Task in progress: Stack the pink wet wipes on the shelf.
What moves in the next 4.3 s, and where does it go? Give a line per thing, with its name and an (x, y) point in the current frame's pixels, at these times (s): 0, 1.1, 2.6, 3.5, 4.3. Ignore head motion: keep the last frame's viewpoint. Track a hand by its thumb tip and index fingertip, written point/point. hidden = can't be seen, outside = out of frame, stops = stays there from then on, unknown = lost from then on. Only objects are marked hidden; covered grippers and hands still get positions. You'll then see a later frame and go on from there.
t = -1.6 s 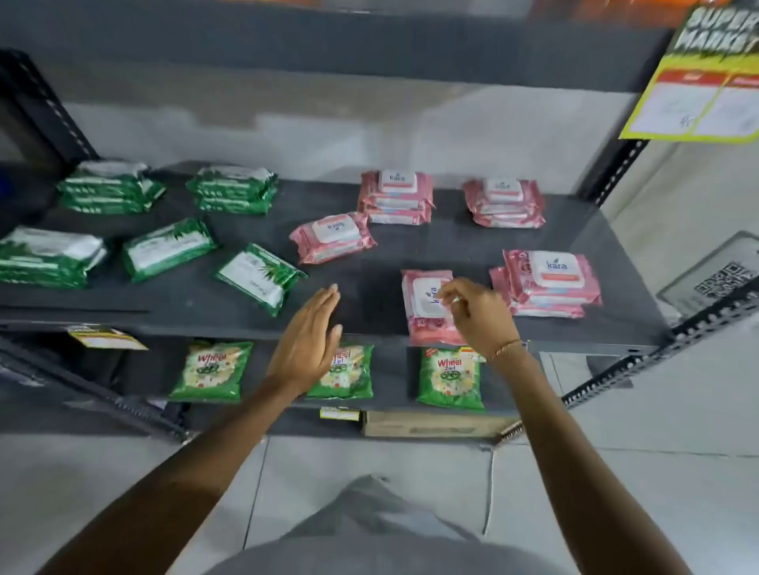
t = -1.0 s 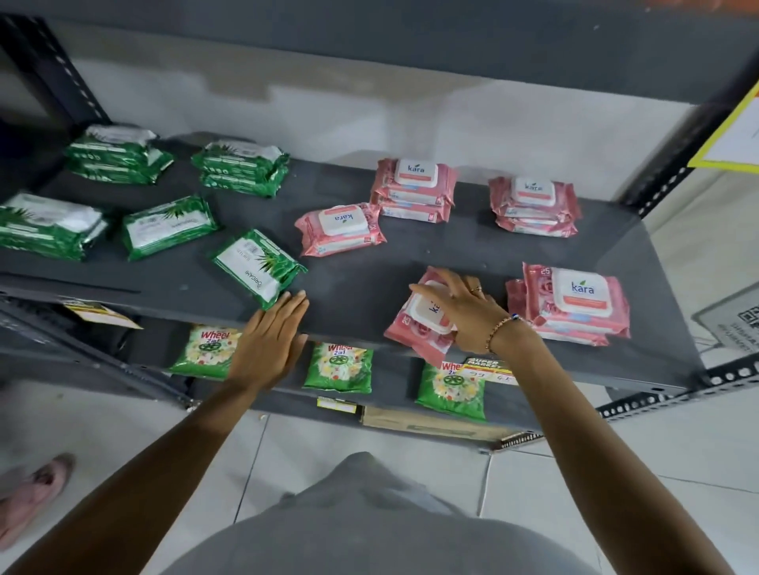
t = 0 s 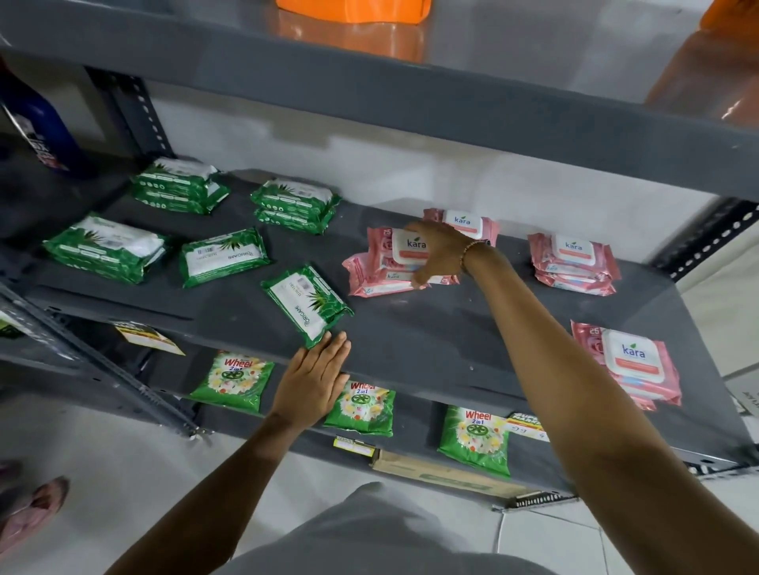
pink wet wipes pack: (409, 253) (433, 333) (382, 255) (419, 274) (440, 291)
pink wet wipes pack: (377, 279) (380, 272) (367, 277) (406, 291) (433, 318)
left hand: (346, 364)/(341, 352) (344, 363)/(340, 349) (366, 397)/(383, 368) (425, 309)/(431, 315) (411, 267)/(414, 302)
right hand: (414, 288)/(402, 240) (379, 261)/(411, 267) (405, 228)/(398, 264) (439, 259)/(429, 266) (463, 291)/(461, 317)

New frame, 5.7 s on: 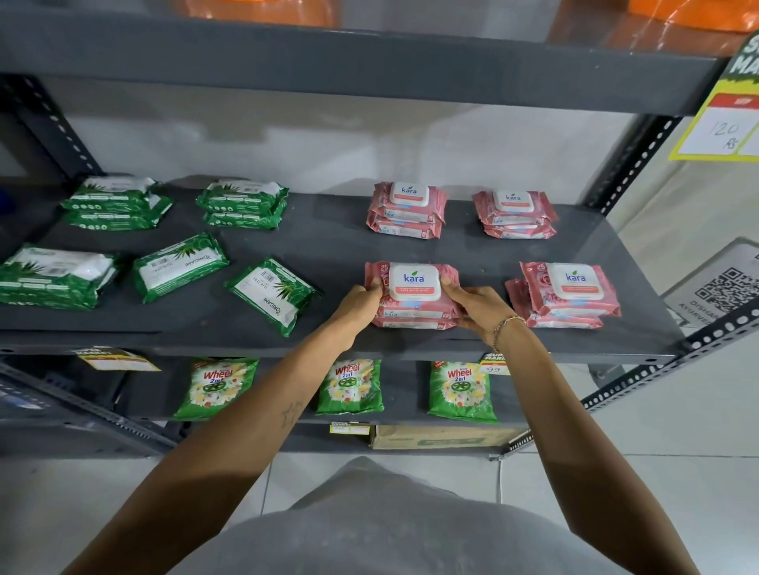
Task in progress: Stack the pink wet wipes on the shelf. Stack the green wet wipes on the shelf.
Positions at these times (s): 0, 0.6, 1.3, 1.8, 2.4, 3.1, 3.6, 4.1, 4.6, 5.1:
green wet wipes pack: (272, 295) (272, 295) (272, 295) (272, 295) (272, 295) (253, 295) (152, 251) (160, 256) (170, 256) (183, 271)
green wet wipes pack: (179, 266) (179, 266) (179, 266) (179, 266) (179, 266) (179, 266) (179, 266) (179, 266) (179, 266) (212, 294)
left hand: (380, 277)/(384, 301) (361, 242)/(352, 252) (375, 210)/(388, 222) (382, 221)/(387, 228) (151, 326)/(156, 312) (96, 345)/(102, 330) (93, 341)/(101, 326) (98, 344)/(101, 319) (161, 296)/(183, 300) (165, 273)/(188, 286)
right hand: (440, 280)/(436, 300) (454, 247)/(454, 283) (432, 214)/(428, 223) (433, 212)/(427, 217) (282, 249)/(286, 250) (256, 321)/(292, 276) (198, 267)/(167, 222) (196, 273)/(165, 233) (155, 224)/(170, 229) (207, 255)/(211, 276)

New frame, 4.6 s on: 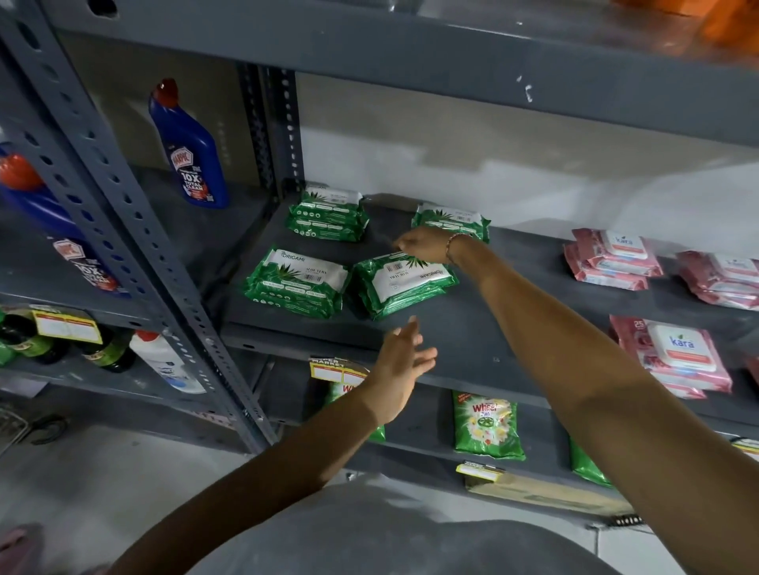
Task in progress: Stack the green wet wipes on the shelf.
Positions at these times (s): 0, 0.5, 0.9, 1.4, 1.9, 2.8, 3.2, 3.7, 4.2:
green wet wipes pack: (407, 277) (423, 295) (427, 295) (433, 292) (448, 303) (445, 304) (445, 303) (451, 307) (451, 307)
green wet wipes pack: (401, 300) (428, 319) (436, 316) (436, 319) (444, 330) (439, 331) (438, 330) (448, 334) (448, 334)
left hand: (416, 319)/(416, 323) (403, 294)/(407, 308) (394, 283)/(370, 297) (406, 277)/(399, 300) (424, 289)/(416, 298) (418, 286)/(406, 299) (420, 279)/(402, 295) (481, 267)/(460, 250) (465, 290)/(446, 265)
right hand: (398, 244)/(395, 248) (443, 282)/(448, 304) (479, 269)/(480, 301) (453, 283)/(463, 305) (472, 309)/(479, 312) (468, 315)/(468, 316) (468, 314)/(465, 315) (661, 303)/(650, 292) (651, 323)/(639, 310)

